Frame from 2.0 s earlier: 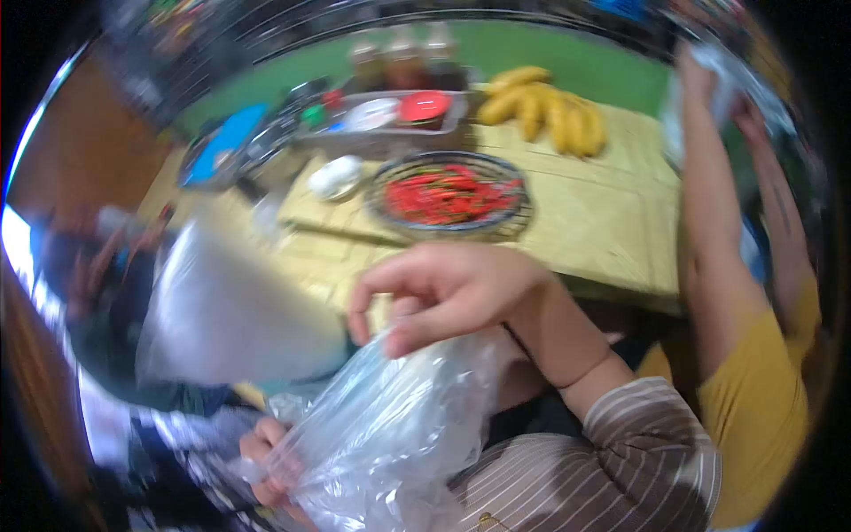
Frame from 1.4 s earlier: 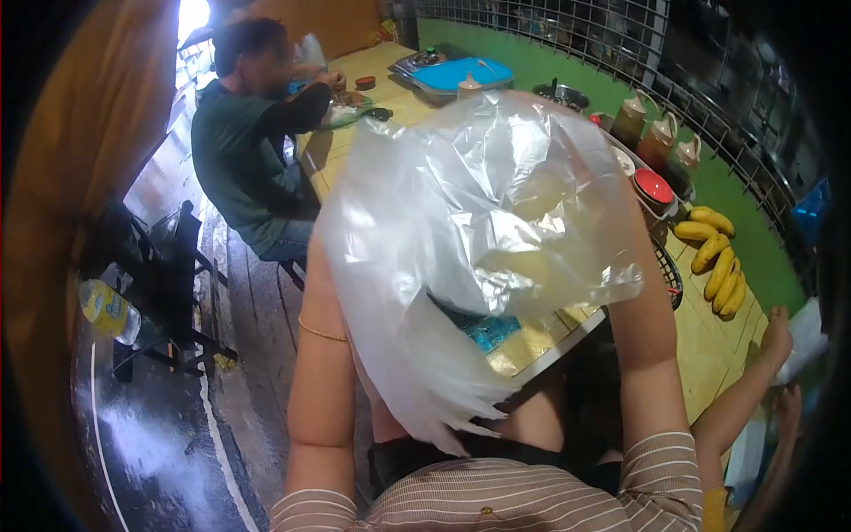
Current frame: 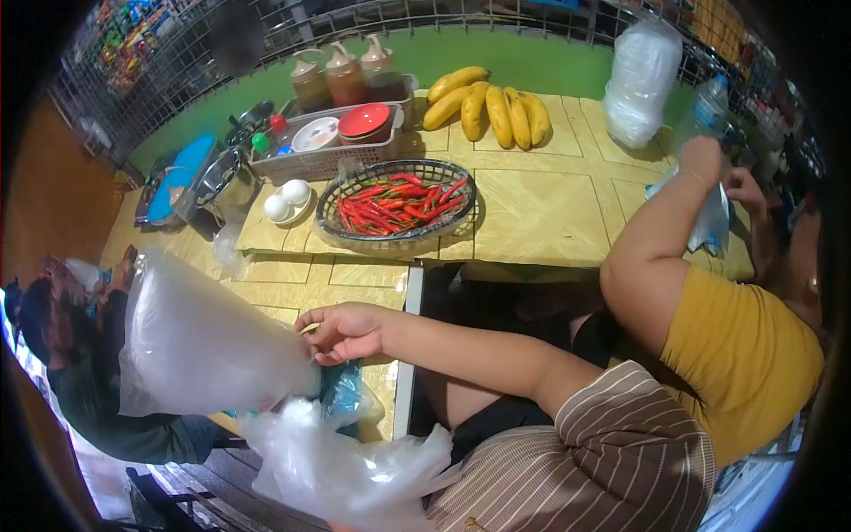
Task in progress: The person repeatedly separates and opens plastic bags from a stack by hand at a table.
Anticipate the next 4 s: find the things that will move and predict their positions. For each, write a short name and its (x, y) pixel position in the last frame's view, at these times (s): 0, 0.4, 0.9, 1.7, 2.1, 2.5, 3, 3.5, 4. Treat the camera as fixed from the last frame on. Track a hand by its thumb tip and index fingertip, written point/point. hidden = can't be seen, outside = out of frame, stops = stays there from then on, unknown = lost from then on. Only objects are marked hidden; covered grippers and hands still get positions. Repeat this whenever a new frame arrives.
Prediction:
bundle of thin plastic bags: (343, 465) (364, 462) (355, 472) (348, 486) (344, 488) outside outside (275, 475) (338, 454)
clear plastic bag: (206, 343) (200, 344) (194, 359) (194, 359) (194, 359) (194, 359) (194, 359) hidden hidden
clear plastic bag: hidden hidden hidden hidden (321, 432) (345, 462) (285, 434) (228, 294) (227, 311)
left hand: (294, 412)/(298, 398) (303, 412)/(306, 400) (292, 427)/(274, 428) (291, 446)/(276, 446) (302, 446)/(285, 444) (283, 504)/(274, 472) (230, 518)/(244, 500) (187, 428)/(195, 416) (269, 414)/(275, 408)
right hand: (310, 340)/(299, 329) (305, 340)/(303, 329) (328, 438)/(317, 418) (331, 427)/(308, 416) (294, 428)/(278, 405) (246, 317)/(248, 336) (157, 302)/(165, 298) (216, 291)/(211, 289) (280, 313)/(270, 314)

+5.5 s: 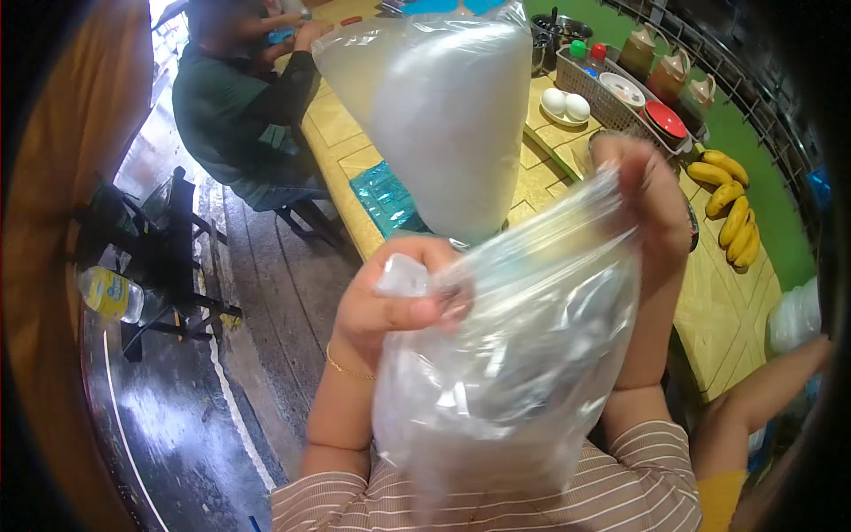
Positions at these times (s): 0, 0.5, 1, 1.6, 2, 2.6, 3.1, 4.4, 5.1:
bundle of thin plastic bags: (432, 399) (389, 282) (406, 279) (442, 313) (450, 322) (472, 349) (445, 371) (446, 298) (466, 347)
clear plastic bag: (539, 326) (504, 94) (520, 120) (448, 122) (438, 108) (438, 108) (438, 108) hidden hidden
clear plastic bag: hidden hidden hidden hidden hidden (510, 269) (537, 304) (424, 120) (432, 134)
left hand: (421, 305)/(434, 291) (333, 118)/(372, 111) (356, 127)/(387, 114) (419, 211)/(438, 208) (414, 211)/(413, 209) (479, 264)/(465, 251) (476, 291)/(459, 277) (414, 193)/(438, 186) (478, 237)/(477, 225)
right hand: (650, 149)/(610, 187) (541, 26)/(513, 13) (538, 54)/(515, 43) (502, 172)/(492, 162) (522, 171)/(518, 171) (534, 183)/(522, 191) (602, 117)/(584, 163) (488, 171)/(483, 169) (507, 183)/(508, 170)

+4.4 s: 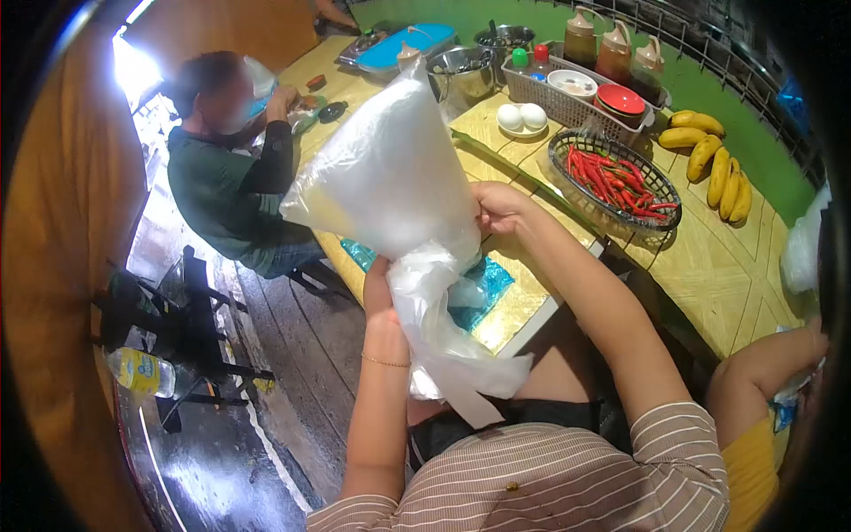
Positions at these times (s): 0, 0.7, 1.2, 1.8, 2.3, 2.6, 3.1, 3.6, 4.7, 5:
bundle of thin plastic bags: (441, 332) (461, 375) (450, 366) (429, 339) (423, 321) (421, 329) (453, 343) (453, 331) (518, 393) (526, 387)
clear plastic bag: (388, 173) (393, 188) (395, 187) (416, 179) (414, 178) (419, 178) (392, 180) stops
clear plastic bag: hidden hidden hidden hidden hidden hidden hidden hidden (611, 274) (640, 259)
left hand: (391, 244)/(413, 232) (451, 274)/(452, 261) (411, 271)/(415, 271) (385, 256)/(394, 251) (387, 227)/(397, 220) (362, 251)/(365, 250) (432, 283)/(405, 256) (396, 286)/(418, 284) (509, 317)/(537, 322) (460, 303)/(497, 322)
right hand: (458, 205)/(452, 205) (472, 214)/(472, 202) (474, 209)/(477, 200) (471, 196)/(466, 191) (428, 193)/(424, 182) (465, 191)/(465, 188) (457, 354)/(452, 309) (490, 412)/(486, 373) (681, 245)/(675, 239) (723, 259)/(717, 250)

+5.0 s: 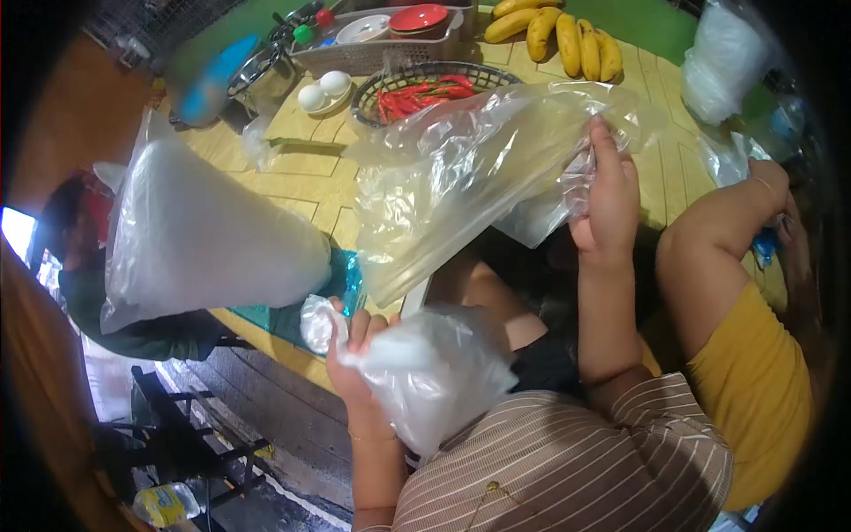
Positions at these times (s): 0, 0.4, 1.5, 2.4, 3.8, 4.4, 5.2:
bundle of thin plastic bags: (423, 372) (465, 365) (429, 400) (389, 444) (276, 496) (238, 504) (301, 376)
clear plastic bag: (485, 173) (544, 178) (446, 313) (454, 355) (248, 425) (246, 428) (220, 189)
left hand: (311, 321)/(351, 323) (402, 322)/(414, 268) (377, 319)/(356, 299) (311, 385)/(312, 356) (257, 456)/(266, 409) (198, 460)/(214, 440) (207, 293)/(217, 278)
right hand: (596, 121)/(583, 114) (604, 156)/(587, 154) (445, 327)/(427, 294) (434, 300)/(445, 258) (186, 302)/(240, 300) (190, 252)/(225, 263) (227, 195)/(230, 195)

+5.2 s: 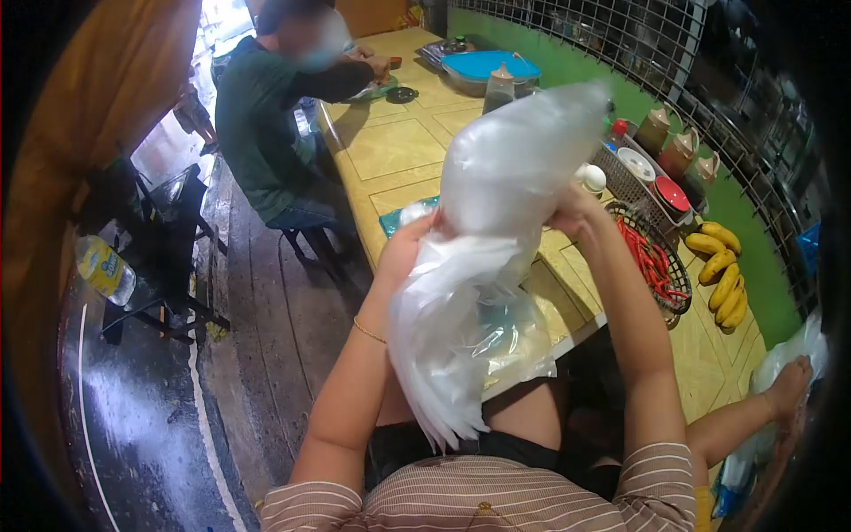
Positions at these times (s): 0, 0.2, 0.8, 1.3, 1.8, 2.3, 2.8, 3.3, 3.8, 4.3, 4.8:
bundle of thin plastic bags: (436, 339) (452, 360) (451, 374) (442, 386) (464, 382) (517, 400) (551, 409) (626, 314) (670, 242) stops
clear plastic bag: (516, 166) (499, 182) (499, 183) (493, 185) (494, 170) stops
small bunch of clear plastic bags: hidden hidden hidden hidden hidden hidden hidden hidden hidden (649, 230) (634, 238)
left hand: (434, 211)/(455, 212) (439, 246)/(461, 250) (455, 253)/(463, 260) (479, 284)/(487, 289) (466, 287)/(462, 283) (555, 326)/(530, 285) (588, 376)/(580, 358) (641, 287)/(637, 267) (641, 240)/(644, 231) (631, 196)/(633, 195) (608, 189)/(620, 189)
right hand: (524, 179)/(512, 177) (521, 224)/(508, 224) (538, 258)/(529, 243) (530, 261)/(527, 250) (565, 257)/(566, 248) (556, 350)/(556, 343) (642, 359)/(629, 349) (688, 321)/(687, 288) (689, 277)/(697, 265) (661, 271)/(669, 256) (675, 270)/(677, 259)

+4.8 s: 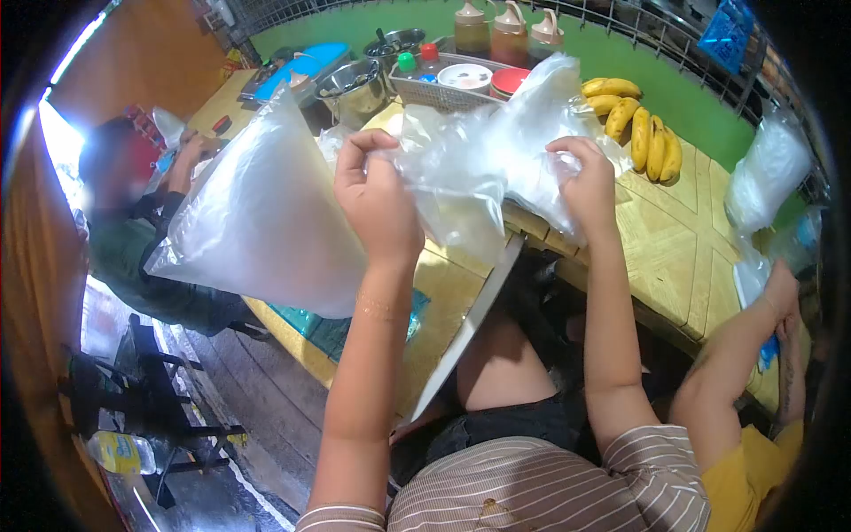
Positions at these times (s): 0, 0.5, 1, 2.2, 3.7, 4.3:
bundle of thin plastic bags: (545, 140) (533, 150) (537, 156) stops
small bunch of clear plastic bags: (449, 186) (437, 330) (395, 348) (378, 390) (380, 328) (381, 387)
left hand: (383, 156)/(394, 147) (365, 290)/(381, 313) (307, 346)/(352, 271) (328, 331)/(344, 342) (306, 294)/(321, 282) (328, 316)/(336, 309)
right hand: (557, 166)/(552, 153) (584, 175)/(571, 144) (466, 370)/(470, 366) (382, 359)/(398, 346) (354, 220)/(351, 225) (391, 253)/(382, 251)

